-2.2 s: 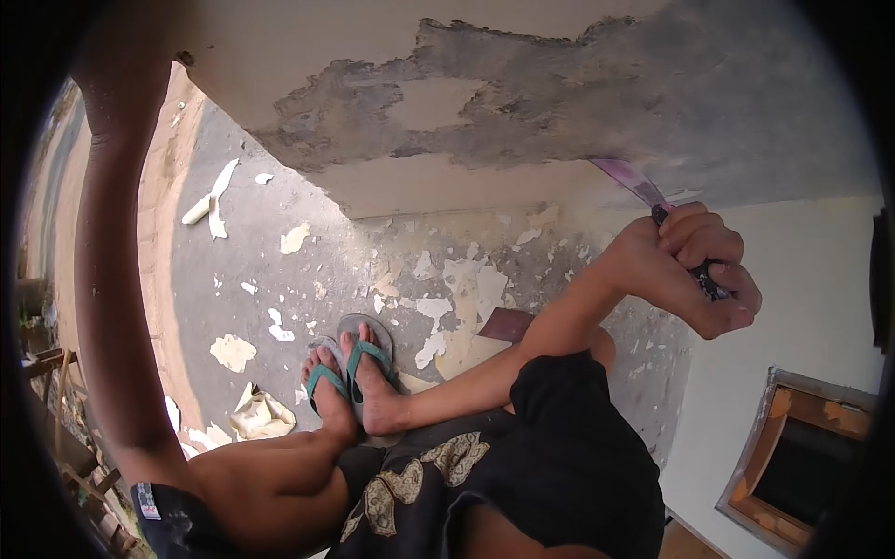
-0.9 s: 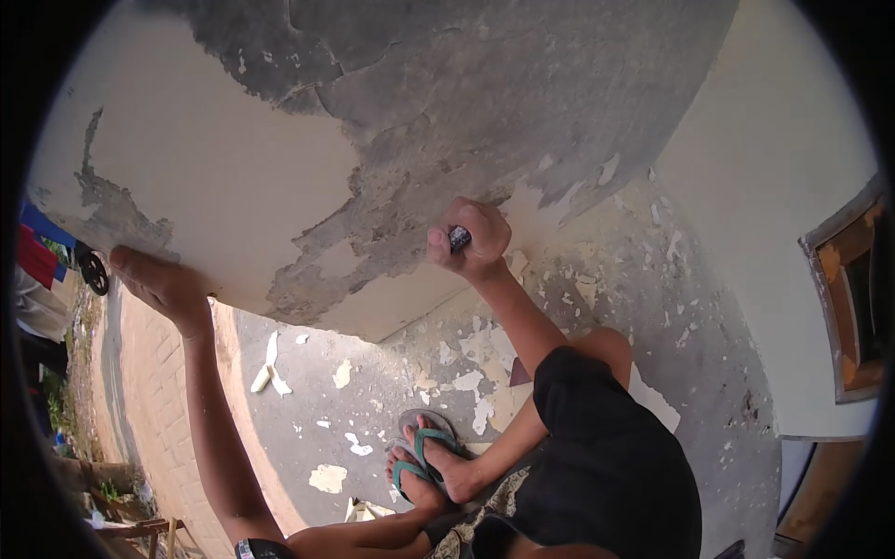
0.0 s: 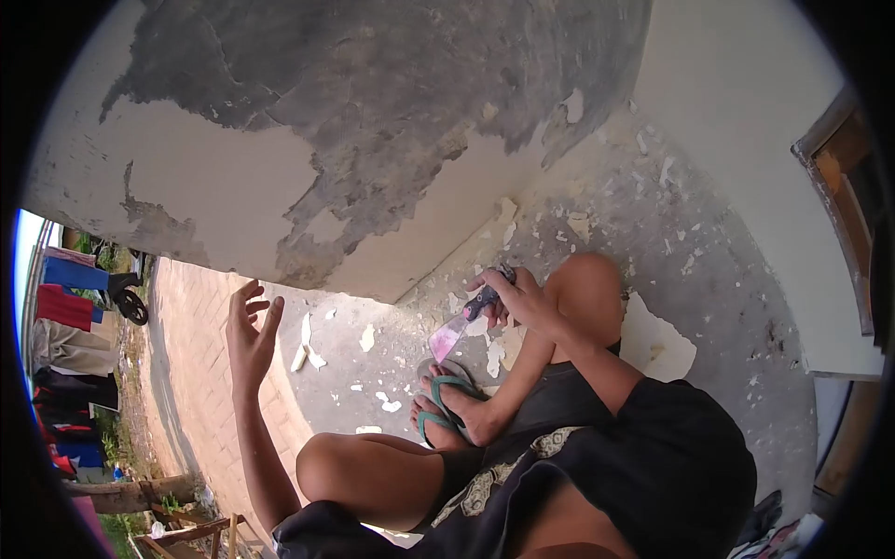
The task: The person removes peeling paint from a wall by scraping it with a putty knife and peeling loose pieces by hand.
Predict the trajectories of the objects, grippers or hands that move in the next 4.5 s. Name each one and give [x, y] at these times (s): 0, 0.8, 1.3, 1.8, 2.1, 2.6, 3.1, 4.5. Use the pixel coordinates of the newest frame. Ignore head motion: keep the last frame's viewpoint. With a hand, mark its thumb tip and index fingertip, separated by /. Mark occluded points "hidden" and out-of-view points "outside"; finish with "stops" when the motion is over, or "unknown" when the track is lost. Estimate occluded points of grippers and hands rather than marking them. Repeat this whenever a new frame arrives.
pink putty knife with black handle: [466, 316] [454, 214] [460, 205] [454, 207] [451, 209] [459, 215] [465, 199] [491, 149]
left hand: [278, 301]/[257, 280] [122, 197]/[95, 220] stops
right hand: [484, 275]/[473, 292] [456, 239]/[462, 211] [455, 227]/[462, 201] [448, 232]/[455, 204] [447, 235]/[455, 203] [456, 243]/[462, 213] [460, 230]/[464, 200] [484, 177]/[492, 151]

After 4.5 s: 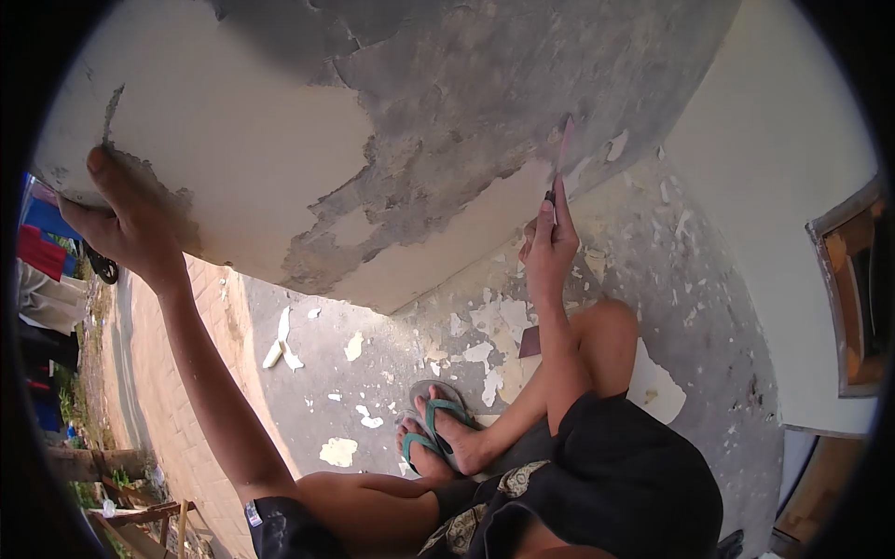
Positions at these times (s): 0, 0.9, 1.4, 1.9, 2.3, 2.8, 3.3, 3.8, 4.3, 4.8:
pink putty knife with black handle: [554, 179] [529, 224] [534, 221] [533, 221] [529, 214] [532, 231] [524, 223] [539, 195] [537, 212] [541, 209]
left hand: [103, 149]/[68, 173] [105, 161]/[80, 173] [100, 182]/[98, 167] [99, 190]/[96, 181] [98, 196]/[99, 187] [93, 189]/[108, 196] [101, 197]/[96, 196] [101, 187]/[103, 187] [103, 178]/[100, 188] [101, 179]/[93, 183]
right hand: [543, 207]/[553, 180] [524, 246]/[535, 216] [531, 237]/[540, 209] [529, 241]/[534, 214] [524, 247]/[531, 219] [529, 257]/[537, 231] [522, 250]/[529, 223] [535, 219]/[545, 191] [532, 242]/[540, 216] [536, 231]/[544, 205]

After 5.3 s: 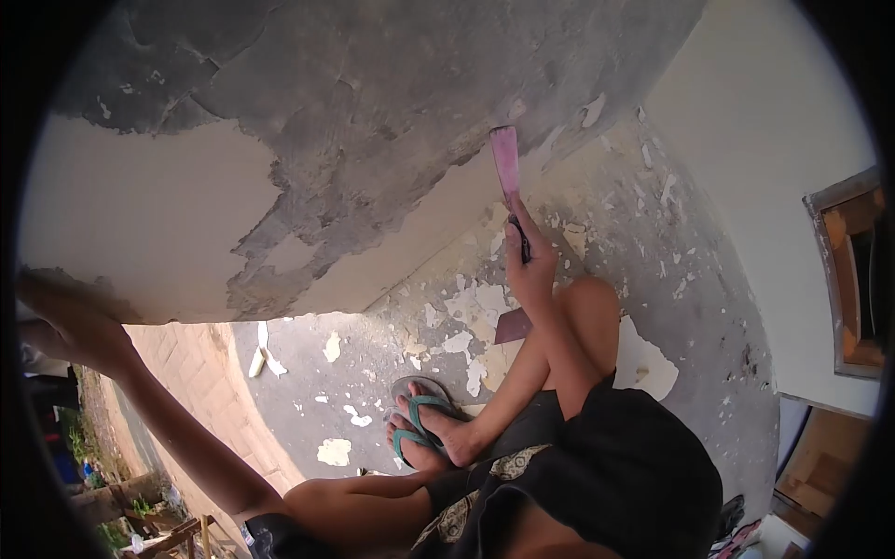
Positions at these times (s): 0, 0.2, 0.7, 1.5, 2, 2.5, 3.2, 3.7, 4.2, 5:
pink putty knife with black handle: [510, 197] [513, 193] [513, 191] [513, 182] [507, 195] [514, 190] [511, 188] [523, 186] [519, 199] [530, 187]

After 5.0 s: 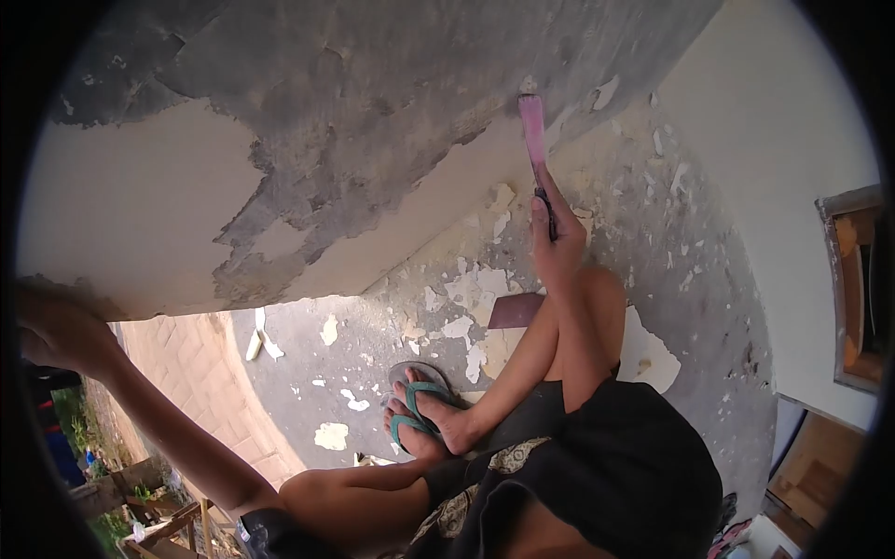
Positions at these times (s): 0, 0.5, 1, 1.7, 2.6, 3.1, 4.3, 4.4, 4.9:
pink putty knife with black handle: [538, 169] [581, 150] [582, 116] [589, 108] [510, 170] [517, 162] [524, 162] [556, 162] [612, 85]
right hand: [532, 202]/[539, 171] [583, 168]/[591, 130] [586, 129]/[585, 94] [594, 123]/[586, 87] [506, 195]/[519, 149] [513, 186]/[524, 146] [518, 179]/[535, 139] [554, 169]/[572, 137] [613, 84]/[626, 82]

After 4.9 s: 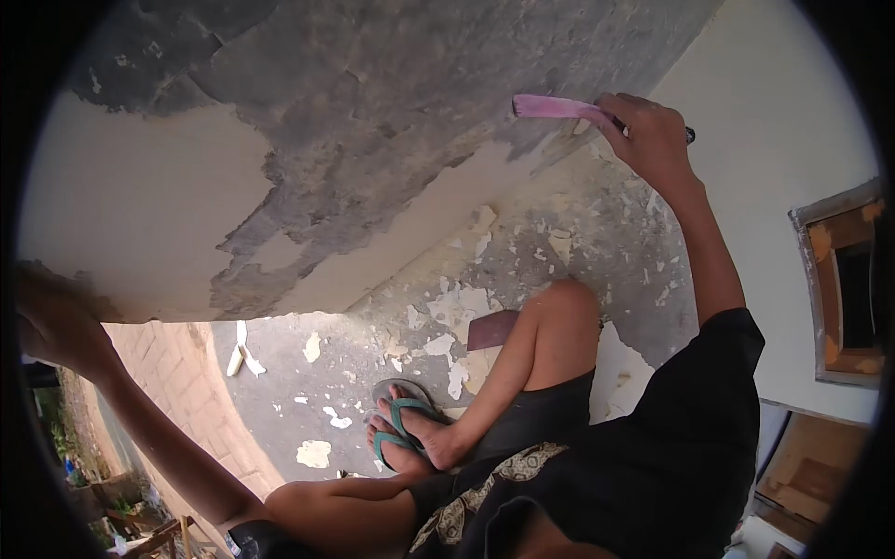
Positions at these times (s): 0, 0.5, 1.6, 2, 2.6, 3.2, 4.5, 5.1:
pink putty knife with black handle: [593, 113] [594, 107] [535, 215] [533, 279] [565, 167] [570, 163] [573, 160] [579, 154]
right hand: [594, 113]/[607, 110] [591, 109]/[603, 101] [535, 213]/[540, 183] [553, 284]/[530, 260] [560, 180]/[566, 160] [566, 183]/[572, 163] [568, 178]/[572, 157] [581, 157]/[583, 139]

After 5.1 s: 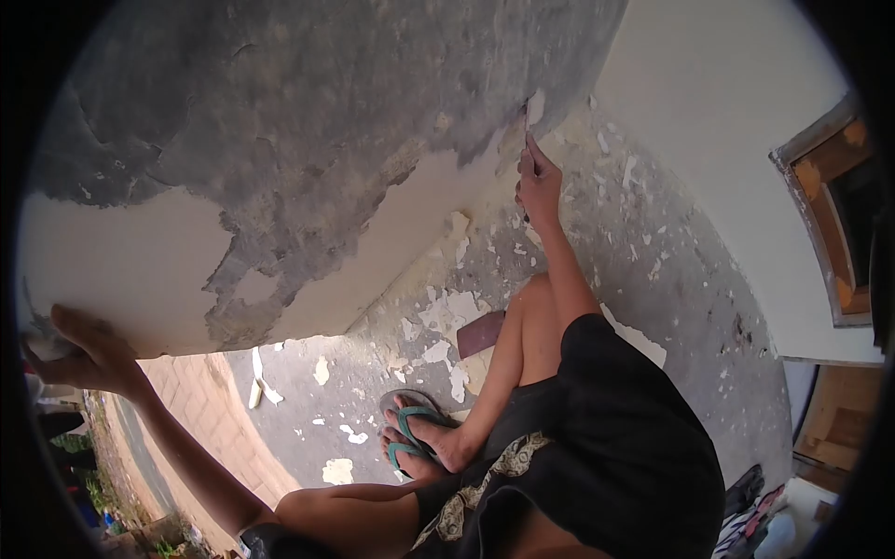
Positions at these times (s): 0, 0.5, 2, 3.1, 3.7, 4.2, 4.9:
right hand: [530, 146]/[530, 128] [518, 160]/[517, 139] [520, 161]/[521, 141] [523, 161]/[525, 141] [526, 153]/[528, 136] stops

